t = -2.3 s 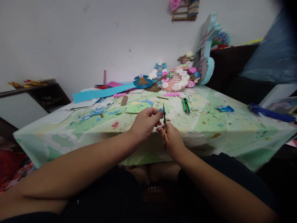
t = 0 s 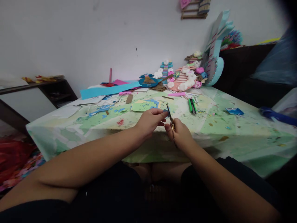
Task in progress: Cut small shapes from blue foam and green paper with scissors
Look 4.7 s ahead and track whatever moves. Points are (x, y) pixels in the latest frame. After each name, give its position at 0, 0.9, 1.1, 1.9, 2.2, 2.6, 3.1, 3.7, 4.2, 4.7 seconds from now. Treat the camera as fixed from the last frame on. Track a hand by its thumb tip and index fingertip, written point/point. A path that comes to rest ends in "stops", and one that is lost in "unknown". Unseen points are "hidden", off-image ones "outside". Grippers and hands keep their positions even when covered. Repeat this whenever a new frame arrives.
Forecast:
gold-handled scissors: (172, 121) (172, 121) (172, 121) (173, 121) (174, 116) (177, 113) (170, 117) (179, 112) (187, 108) (190, 109)
small blue foam piece: (167, 113) (167, 111) (166, 111) (167, 110) (168, 106) (165, 103) (161, 108) hidden hidden hidden
left hand: (169, 113)/(168, 115) (171, 112)/(168, 116) (171, 113)/(169, 117) (170, 112)/(168, 116) (172, 107)/(169, 111) (169, 104)/(166, 107) (164, 111)/(163, 114) (153, 107)/(152, 110) (124, 106)/(121, 104) (150, 110)/(145, 111)
right hand: (164, 124)/(170, 127) (165, 126)/(172, 128) (165, 126)/(172, 128) (166, 124)/(173, 129) (168, 120)/(175, 125) (171, 115)/(179, 120) (165, 121)/(173, 125) (174, 118)/(182, 121) (183, 112)/(191, 114) (183, 112)/(191, 114)

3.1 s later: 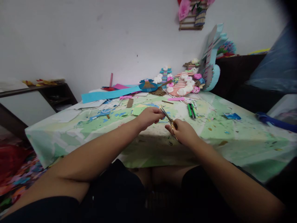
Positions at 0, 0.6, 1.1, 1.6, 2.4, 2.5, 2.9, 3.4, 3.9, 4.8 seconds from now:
gold-handled scissors: (171, 122) (179, 117) (187, 113) (189, 114) (179, 110) (176, 106) (181, 111) (185, 115) (178, 145) (184, 154)
L-shaped blue foam sheet: (154, 105) (154, 105) (154, 105) (154, 105) (154, 102) (158, 104) (161, 118) (164, 123) (133, 137) (164, 151)
left hand: (165, 116)/(164, 119) (154, 112)/(153, 115) (125, 110)/(122, 108) (150, 114)/(146, 116) (151, 105)/(149, 107) (154, 108)/(151, 110) (160, 120)/(155, 121) (162, 124)/(162, 126) (147, 133)/(145, 134) (160, 143)/(160, 143)
right hand: (166, 126)/(174, 129) (175, 122)/(183, 125) (183, 117)/(190, 119) (184, 117)/(191, 119) (175, 114)/(181, 116) (168, 111)/(173, 111) (169, 115)/(174, 114) (173, 120)/(177, 119) (168, 147)/(172, 150) (174, 154)/(176, 156)

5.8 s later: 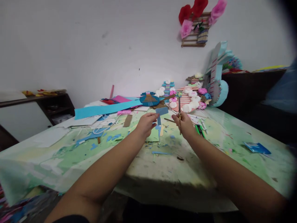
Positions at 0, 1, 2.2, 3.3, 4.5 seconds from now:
gold-handled scissors: (180, 115) (168, 130) stops
L-shaped blue foam sheet: (161, 112) (153, 112) (160, 118) (160, 122) (158, 123)
left hand: (161, 115)/(158, 116) (153, 115)/(151, 117) (159, 121)/(159, 123) stops
right hand: (174, 116)/(177, 119) (164, 132)/(171, 135) (163, 133)/(168, 136) stops

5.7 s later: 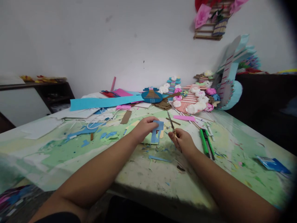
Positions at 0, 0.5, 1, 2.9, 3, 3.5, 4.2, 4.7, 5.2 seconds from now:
gold-handled scissors: (174, 131) (181, 127) (180, 126) (188, 124) (188, 123) (180, 123) (174, 126) (182, 125) (186, 125)
L-shaped blue foam sheet: (157, 129) (155, 137) (150, 126) stops
small blue foam piece: hidden hidden hidden (174, 133) (170, 132) (163, 129) (163, 123) (167, 129) (171, 129)
left hand: (158, 126)/(160, 125) (154, 133)/(156, 129) (156, 145)/(155, 140) (173, 133)/(171, 137) (169, 133)/(167, 136) (164, 127)/(159, 133) (163, 123)/(162, 127) (168, 129)/(166, 133) (172, 133)/(171, 133)
right hand: (168, 132)/(175, 139) (175, 126)/(179, 134) (174, 127)/(178, 134) (185, 132)/(189, 132) (186, 131)/(190, 132) (181, 127)/(181, 128) (173, 132)/(173, 131) (171, 130)/(175, 130) (172, 130)/(176, 131)

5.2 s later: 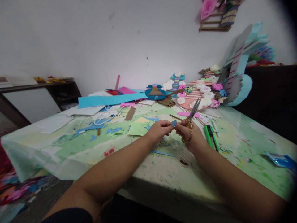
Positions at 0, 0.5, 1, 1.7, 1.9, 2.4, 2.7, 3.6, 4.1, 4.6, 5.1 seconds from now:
gold-handled scissors: (190, 120) (187, 121) (181, 122) (176, 128) (174, 129) (175, 127) (173, 129) (174, 128) (173, 129) (172, 128) (170, 128)
small blue foam piece: (174, 124) (174, 123) (174, 125) (169, 119) (168, 117) (169, 118) (168, 119) (169, 120) (168, 121) (165, 120) (162, 120)
left hand: (175, 127)/(174, 128) (174, 124)/(173, 125) (174, 126)/(174, 125) (169, 118)/(167, 119) (168, 118)/(166, 119) (170, 122)/(169, 122) (170, 122)/(168, 122) (171, 123)/(165, 123) (170, 123)/(164, 123) (167, 124)/(164, 123) (162, 125)/(159, 123)
right hand: (175, 125)/(180, 125) (174, 125)/(180, 126) (173, 129)/(176, 129) (169, 130)/(175, 133) (167, 130)/(173, 134) (168, 131)/(173, 133) (167, 133)/(173, 135) (167, 131)/(173, 135) (167, 132)/(173, 136) (166, 134)/(174, 137) (165, 136)/(174, 137)

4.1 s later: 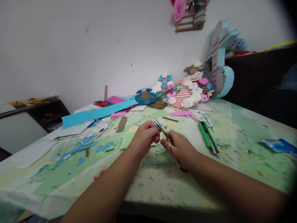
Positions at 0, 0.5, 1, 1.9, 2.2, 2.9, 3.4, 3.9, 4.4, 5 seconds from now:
gold-handled scissors: (167, 135) (165, 134) (164, 134) (174, 126) (172, 126) (169, 129) (167, 132) (167, 134) (166, 135) (167, 133)
small blue foam piece: (158, 128) (155, 128) (151, 129) (164, 135) (165, 135) (159, 127) (157, 126) (158, 127) (158, 126) (161, 128)
left hand: (161, 130)/(155, 131) (158, 132)/(154, 131) (152, 134)/(149, 133) (163, 136)/(165, 139) (169, 140)/(168, 142) (163, 127)/(164, 128) (160, 124)/(156, 128) (160, 125)/(155, 132) (160, 124)/(155, 132) (163, 127)/(159, 134)
right hand: (160, 140)/(168, 143) (160, 142)/(169, 143) (159, 144)/(169, 143) (169, 126)/(168, 134) (163, 134)/(170, 138) (163, 134)/(174, 137) (161, 139)/(170, 141) (160, 140)/(166, 141) stops

